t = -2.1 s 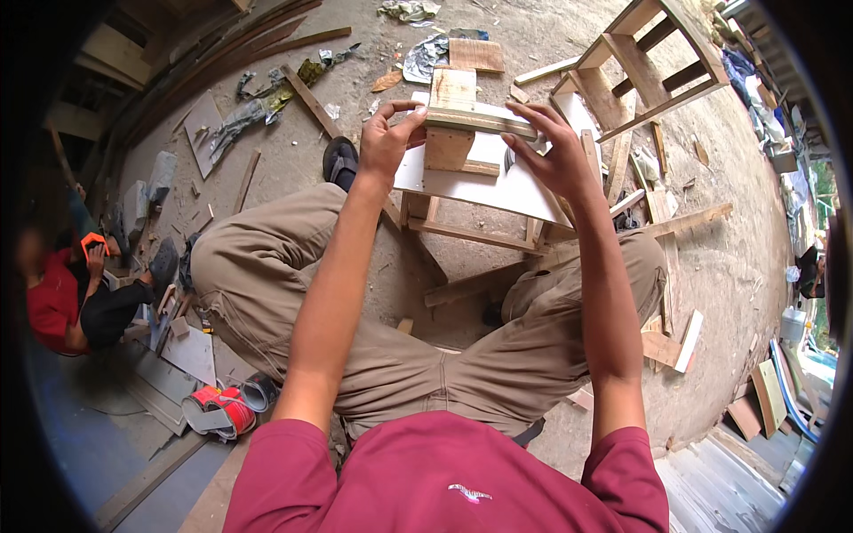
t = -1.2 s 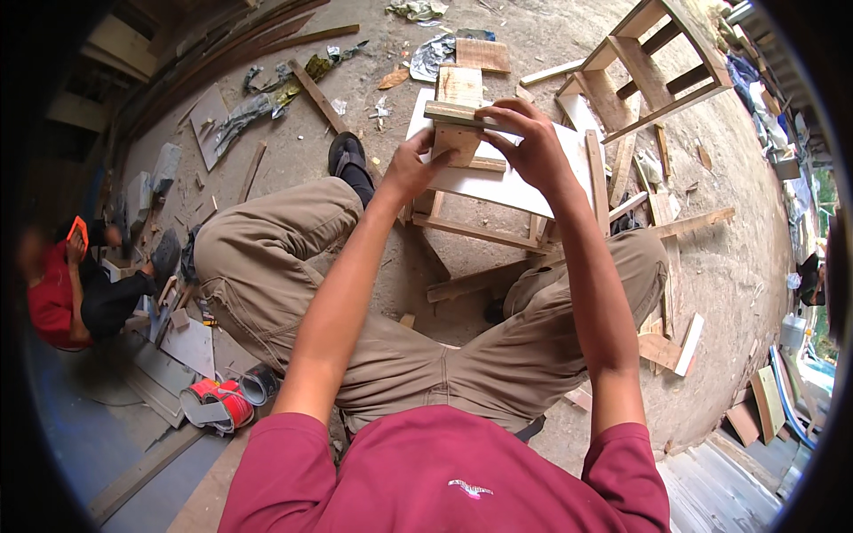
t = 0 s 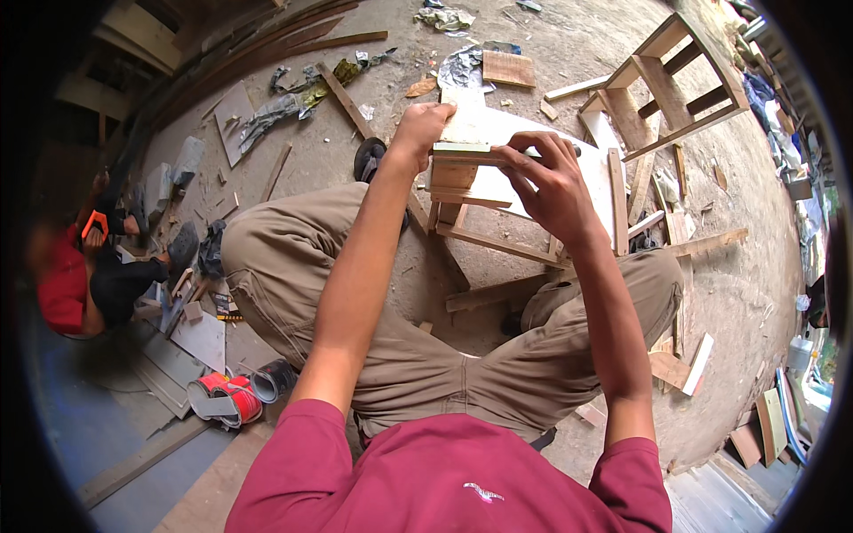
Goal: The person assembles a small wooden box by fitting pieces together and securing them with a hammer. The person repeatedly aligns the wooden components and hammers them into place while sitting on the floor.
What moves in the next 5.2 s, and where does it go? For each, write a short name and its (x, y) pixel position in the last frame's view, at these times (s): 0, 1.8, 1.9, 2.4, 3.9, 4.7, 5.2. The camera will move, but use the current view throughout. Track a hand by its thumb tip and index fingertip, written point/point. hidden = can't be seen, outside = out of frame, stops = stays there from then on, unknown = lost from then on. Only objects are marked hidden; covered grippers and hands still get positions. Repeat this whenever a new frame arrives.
small wooden box with legs: (461, 149) (456, 139) (450, 136) stops
green-edged wooden strip: (482, 152) (487, 162) (474, 165) (465, 168) (460, 165) (459, 165) (468, 173)
left hand: (455, 105)/(460, 112) (455, 167)/(436, 111) (441, 169)/(425, 113) (431, 172)/(421, 114) (433, 172)/(421, 111) (433, 173)/(421, 111) (420, 151)/(424, 112)
right hand: (509, 170)/(497, 151) (524, 181)/(539, 147) (522, 186)/(530, 161) (517, 169)/(508, 170) (506, 184)/(505, 177) (508, 182)/(504, 176) (520, 187)/(521, 154)

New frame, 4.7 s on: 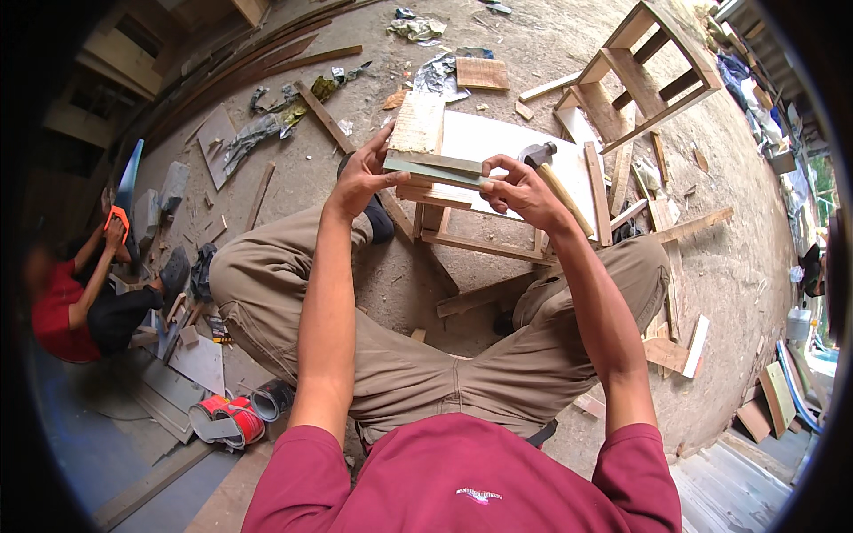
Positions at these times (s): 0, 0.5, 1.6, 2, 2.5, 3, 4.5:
small wooden box with legs: (421, 144) (424, 143) (415, 144) (403, 164) (416, 169) (456, 158) (451, 135)
green-edged wooden strip: (437, 172) (446, 179) (489, 175) (507, 145) (520, 186) (508, 182) (490, 175)
left hand: (412, 182)/(398, 123) (398, 162)/(400, 123) (383, 129)/(391, 114) (356, 129)/(382, 136) (373, 134)/(390, 143) (447, 164)/(442, 120) (418, 164)/(427, 147)
right hand: (485, 184)/(482, 179) (497, 189)/(496, 156) (552, 147)/(536, 124) (569, 143)/(558, 114) (537, 137)/(517, 131) (527, 137)/(511, 133) (488, 154)/(486, 141)

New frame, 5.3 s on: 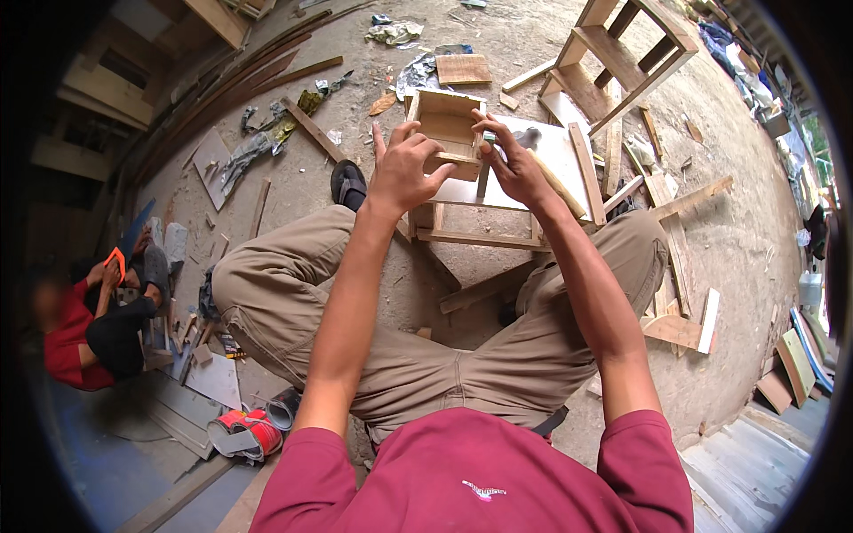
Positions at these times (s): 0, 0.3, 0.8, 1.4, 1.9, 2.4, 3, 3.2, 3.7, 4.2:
small wooden box with legs: (445, 131) (442, 128) (449, 130) (435, 123) (437, 125) (446, 126) (446, 126) (446, 126) (442, 126) (430, 121)
green-edged wooden strip: (484, 168) (483, 168) (492, 159) (479, 162) (471, 161) (480, 160) (488, 158) (489, 158) (484, 159) (446, 149)
left hand: (444, 168)/(440, 152) (463, 167)/(459, 156) (472, 169)/(471, 157) (456, 164)/(454, 152) (460, 166)/(455, 154) (471, 170)/(464, 157) (472, 166)/(469, 156) (475, 164)/(473, 156) (482, 172)/(470, 158) (456, 170)/(442, 150)
right hand: (480, 146)/(475, 130) (478, 151)/(476, 127) (488, 151)/(490, 126) (484, 167)/(482, 146) (479, 186)/(477, 170) (480, 181)/(479, 168) (485, 182)/(483, 169) (485, 181)/(483, 167) (483, 183)/(483, 168) (472, 185)/(469, 171)

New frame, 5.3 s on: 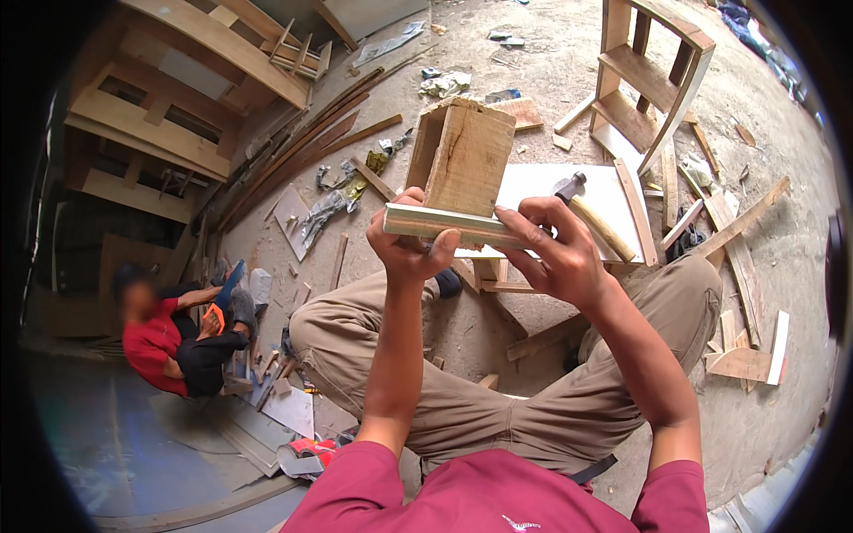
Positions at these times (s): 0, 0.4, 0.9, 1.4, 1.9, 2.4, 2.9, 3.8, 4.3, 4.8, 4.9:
small wooden box with legs: (462, 163) (477, 166) (488, 176) (480, 171) (478, 169) (499, 174) (489, 191) stops
green-edged wooden strip: (460, 227) (466, 217) (482, 206) (478, 205) (482, 201) (491, 197) (484, 196) (486, 197) (492, 203) stops
left hand: (459, 229)/(436, 225) (437, 206)/(440, 195) (457, 189)/(458, 188) (457, 191)/(455, 189) (479, 197)/(472, 190) (479, 194)/(485, 193) (470, 194)/(479, 195) (437, 187)/(423, 181) (624, 276)/(630, 268) (574, 293)/(583, 283) (584, 297)/(593, 289)
right hand: (506, 252)/(499, 211) (498, 247)/(503, 208) (496, 239)/(513, 203) (500, 235)/(511, 200) (494, 234)/(499, 201) (509, 218)/(503, 195) (499, 212)/(491, 193) (496, 207)/(498, 158) (672, 232)/(689, 219) (660, 312)/(662, 314) (662, 309)/(663, 311)

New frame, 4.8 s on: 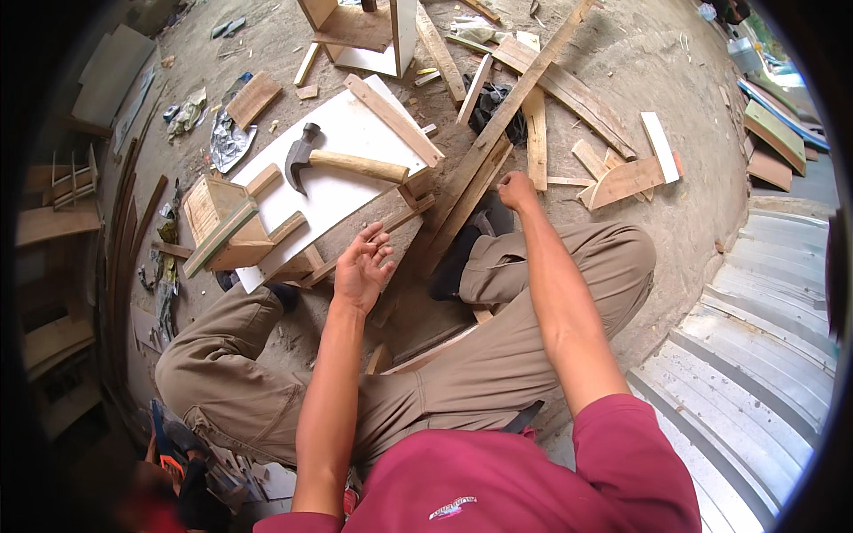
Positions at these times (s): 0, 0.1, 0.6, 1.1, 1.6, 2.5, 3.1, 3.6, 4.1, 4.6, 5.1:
small nail: hidden hidden hidden hidden hidden hidden (328, 236) (211, 274) (186, 256) (190, 253) (200, 233)
left hand: (373, 244)/(381, 225) (384, 242)/(394, 224) (456, 213)/(461, 214) (478, 233)/(479, 212) (483, 202)/(482, 185) (478, 203)/(479, 190) (335, 251)/(330, 242) (211, 279)/(210, 264) (189, 260)/(185, 255) (194, 261)/(187, 250) (203, 242)/(196, 235)
right hand: (498, 186)/(502, 187) (499, 181)/(503, 182) (510, 131)/(515, 121) (478, 128)/(490, 126) (493, 105)/(495, 107) (488, 78)/(489, 78) (321, 233)/(329, 227) (351, 162)/(358, 132) (350, 161)/(352, 142) stops

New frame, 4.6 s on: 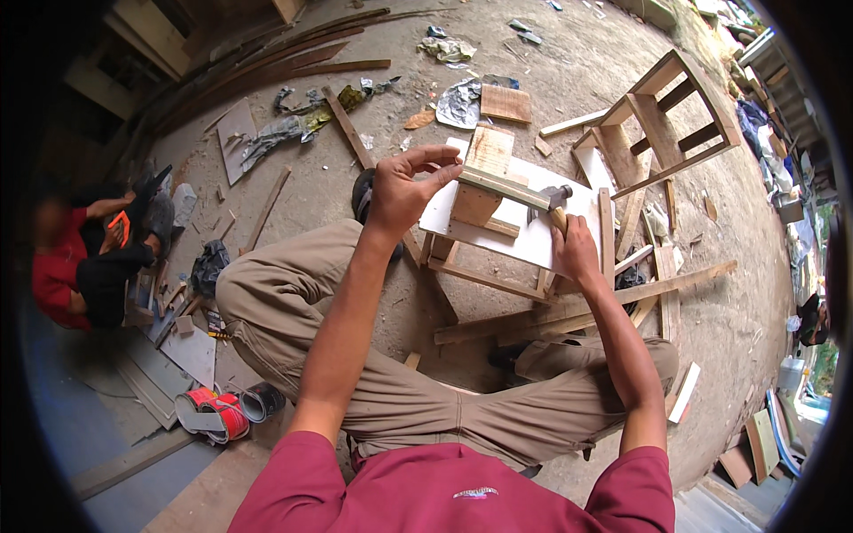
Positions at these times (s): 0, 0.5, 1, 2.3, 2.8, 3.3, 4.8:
right hand: (556, 229)/(565, 221) (556, 231)/(565, 223) (557, 228)/(568, 214) (506, 198)/(494, 182) stops

